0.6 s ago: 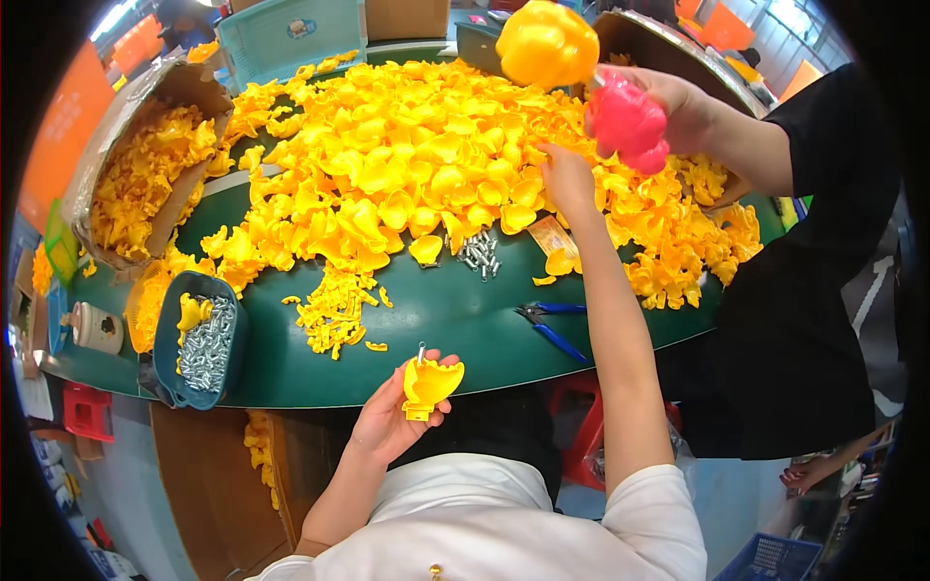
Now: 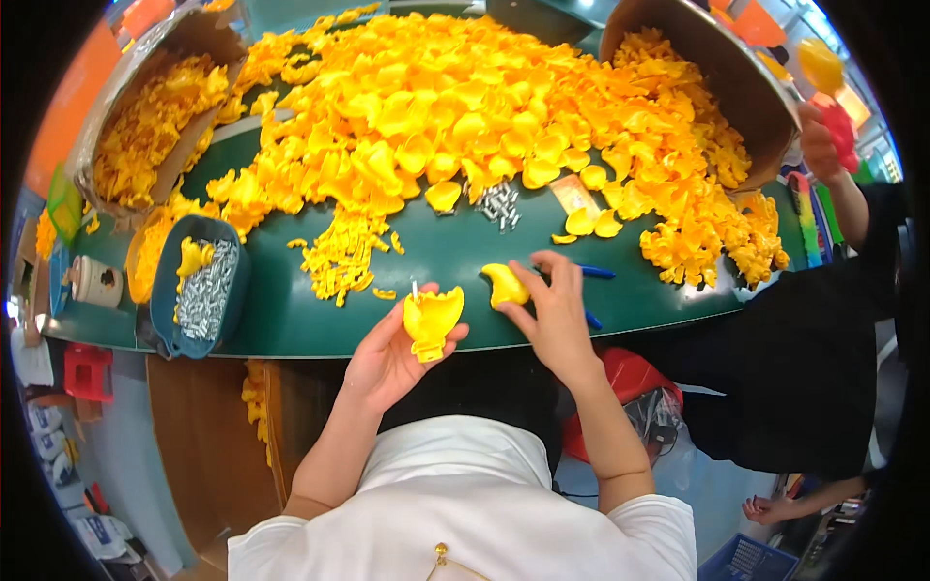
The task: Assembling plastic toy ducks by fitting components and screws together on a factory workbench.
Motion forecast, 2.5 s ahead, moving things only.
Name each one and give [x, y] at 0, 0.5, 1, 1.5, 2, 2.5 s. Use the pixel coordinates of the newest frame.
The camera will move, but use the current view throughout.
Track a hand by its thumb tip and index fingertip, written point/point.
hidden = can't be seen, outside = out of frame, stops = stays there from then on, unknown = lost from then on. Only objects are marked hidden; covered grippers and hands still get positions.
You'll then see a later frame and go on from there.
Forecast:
yellow plastic duck shell half with metal pin: [432, 321] [450, 321] [454, 326] [458, 332] stops
yellow plastic duck shell half: [506, 285] [498, 318] [484, 327] stops
left hand: [398, 301]/[435, 288] [439, 342]/[445, 282] unknown
right hand: [511, 306]/[519, 266] [494, 349]/[499, 290] [475, 356]/[485, 297] [478, 356]/[488, 300] [472, 357]/[481, 303] [476, 361]/[482, 306]

